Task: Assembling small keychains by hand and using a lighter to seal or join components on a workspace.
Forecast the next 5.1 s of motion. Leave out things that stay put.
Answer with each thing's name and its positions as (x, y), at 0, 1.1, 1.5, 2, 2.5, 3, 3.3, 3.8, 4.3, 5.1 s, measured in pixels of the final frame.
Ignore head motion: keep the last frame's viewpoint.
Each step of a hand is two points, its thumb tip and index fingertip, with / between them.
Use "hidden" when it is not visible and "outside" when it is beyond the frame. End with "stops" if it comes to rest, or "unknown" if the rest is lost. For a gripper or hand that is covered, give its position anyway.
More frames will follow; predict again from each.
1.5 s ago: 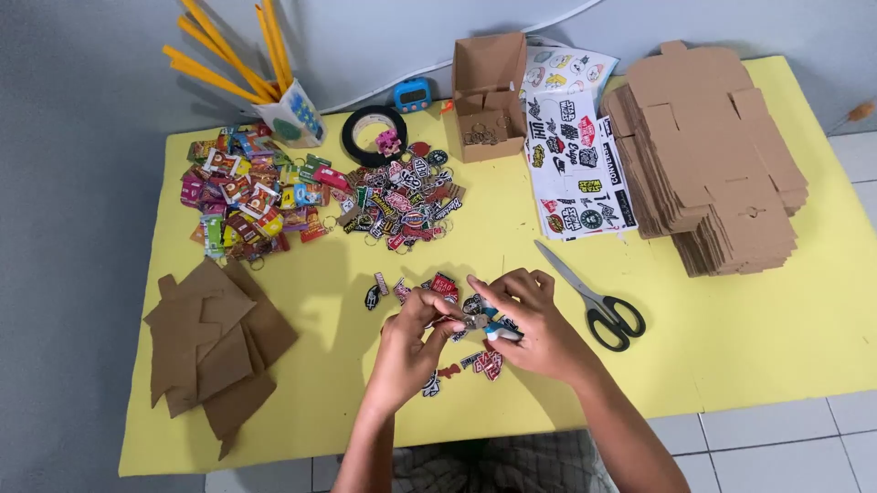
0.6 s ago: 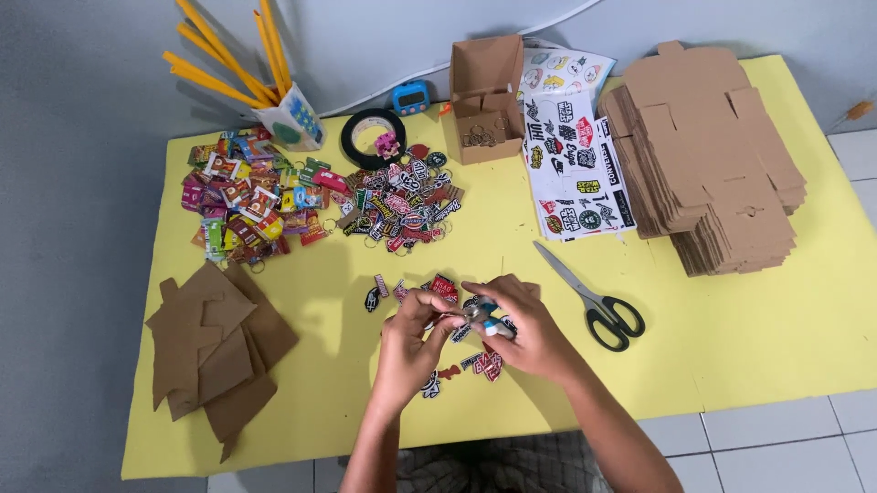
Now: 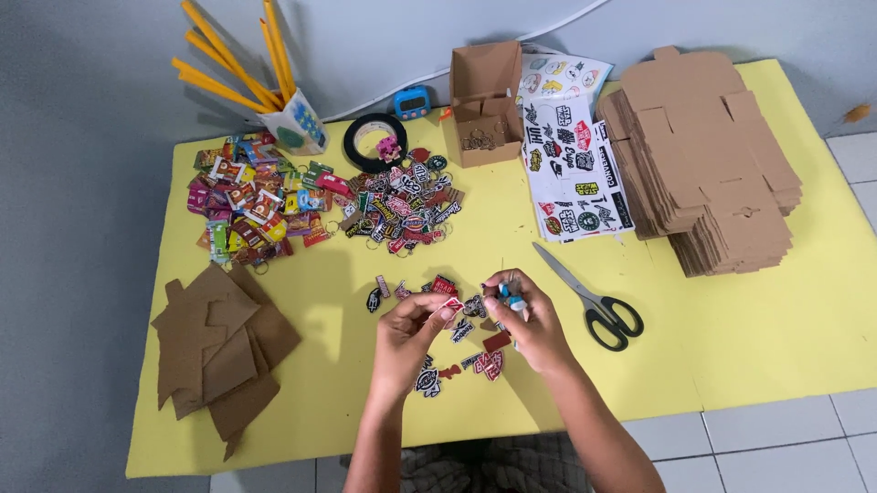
teal-handled pliers: (508, 297) (518, 269) (516, 255) (529, 244) (551, 294) stops
red and white keychain charm: (449, 308) (435, 262) hidden hidden hidden hidden hidden hidden hidden hidden
left hand: (453, 313)/(449, 298) (429, 260)/(431, 258) (367, 228)/(351, 214) (364, 253)/(357, 244) (377, 277)/(388, 264) (371, 289)/(377, 271) (391, 298)/(379, 279) (408, 309)/(405, 294) (392, 304)/(384, 293) (410, 304)/(402, 287)
right hand: (488, 306)/(487, 290) (486, 276)/(501, 260) (489, 272)/(518, 248) (521, 255)/(542, 238) (509, 273)/(498, 269) (508, 266)/(511, 267) (516, 262)/(519, 263) (530, 263)/(513, 250) (535, 264)/(521, 250) (535, 261)/(530, 251)

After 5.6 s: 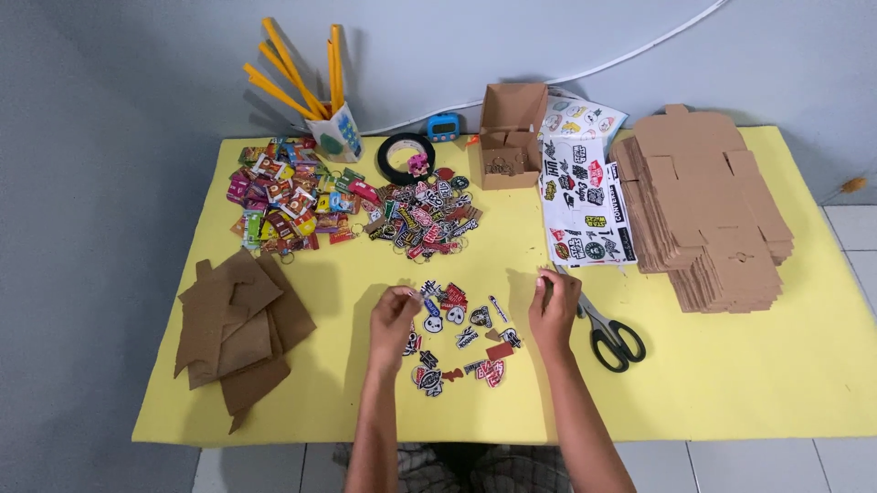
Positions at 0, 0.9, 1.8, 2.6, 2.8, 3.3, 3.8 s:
dark charm with white lettering: (412, 297) (464, 298) (459, 305) stops
left hand: (418, 298)/(418, 293) (468, 306)/(464, 298) (467, 305)/(470, 295) (463, 309)/(466, 300) (461, 307)/(466, 298) (464, 308)/(463, 298) (465, 311)/(458, 308)
right hand: (541, 278)/(540, 270) (490, 298)/(487, 296) (488, 308)/(490, 305) stops

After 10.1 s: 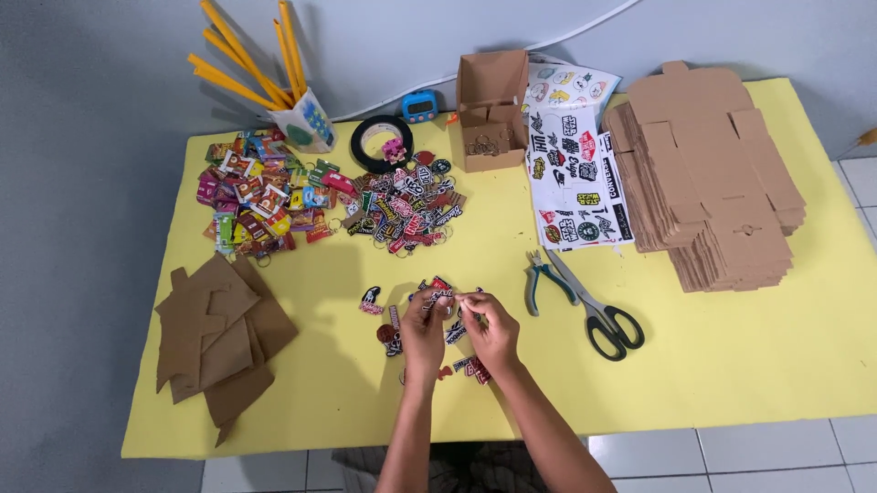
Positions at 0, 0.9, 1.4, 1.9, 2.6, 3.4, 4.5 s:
dark charm with white lettering: (437, 299) (450, 289) (453, 295) (456, 282) stops
left hand: (441, 300)/(444, 290) (449, 291)/(455, 287) (450, 299)/(452, 291) (460, 285)/(460, 273) stops
right hand: (464, 304)/(464, 307) (484, 292)/(486, 293) (481, 296)/(482, 297) (490, 283)/(492, 282) (484, 280)/(487, 281) stops

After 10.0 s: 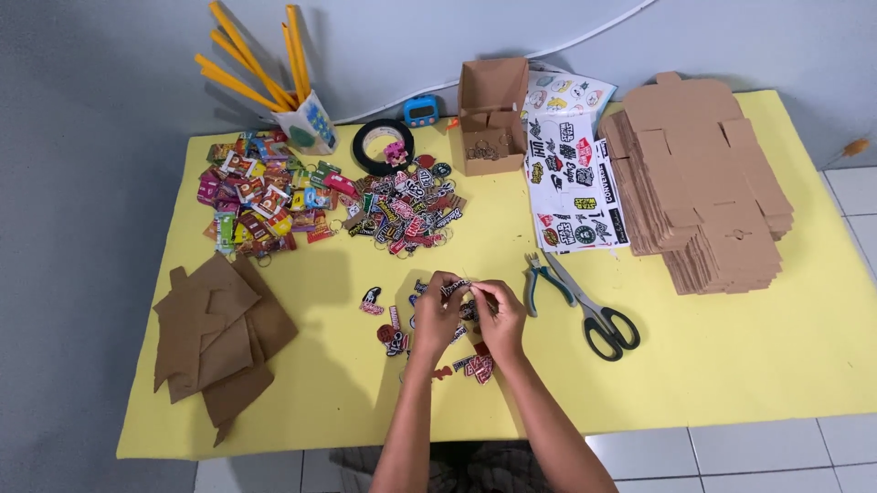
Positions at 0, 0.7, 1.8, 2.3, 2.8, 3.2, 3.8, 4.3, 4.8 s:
dark charm with white lettering: (454, 286) (446, 286) (450, 287) (451, 290) (443, 288) (438, 287) (435, 288) stops
left hand: (461, 289)/(458, 284) (458, 284)/(452, 279) (460, 290)/(455, 283) (461, 290)/(457, 284) (451, 287)/(447, 283) (446, 288)/(442, 283) stops
right hand: (475, 287)/(472, 284) (469, 293)/(468, 289) (471, 290)/(472, 289) (474, 290)/(473, 287) (468, 294)/(467, 290) (466, 294)/(466, 292) (463, 300)/(463, 296) (458, 297)/(457, 292) (459, 292)/(456, 288)

